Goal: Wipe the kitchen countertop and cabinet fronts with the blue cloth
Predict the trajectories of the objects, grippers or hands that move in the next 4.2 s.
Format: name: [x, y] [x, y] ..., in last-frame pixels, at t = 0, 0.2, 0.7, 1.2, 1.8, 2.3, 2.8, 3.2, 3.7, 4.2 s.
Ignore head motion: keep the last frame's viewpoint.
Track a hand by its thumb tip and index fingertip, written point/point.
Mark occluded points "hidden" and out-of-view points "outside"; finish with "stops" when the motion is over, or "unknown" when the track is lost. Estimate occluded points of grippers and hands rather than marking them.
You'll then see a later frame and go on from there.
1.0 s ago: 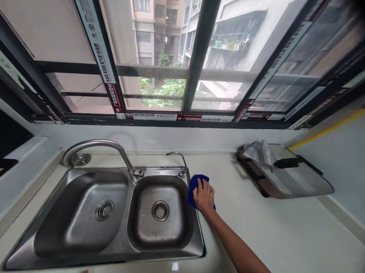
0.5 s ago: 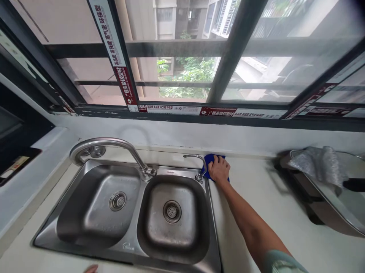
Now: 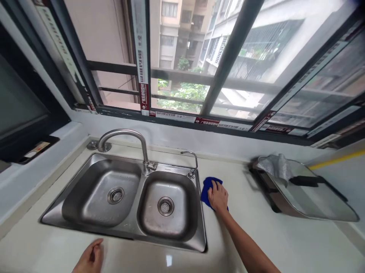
blue cloth: [213, 193] [215, 209] [215, 247] [223, 267] [209, 200] [204, 174] [204, 182] [207, 213] [233, 260] outside
right hand: [211, 188]/[212, 181] [214, 205]/[215, 195] [214, 243]/[215, 228] [218, 263]/[214, 242] [206, 196]/[205, 186] [200, 171]/[199, 163] [199, 181]/[197, 175] [202, 212]/[198, 207] [230, 259]/[222, 243] outside

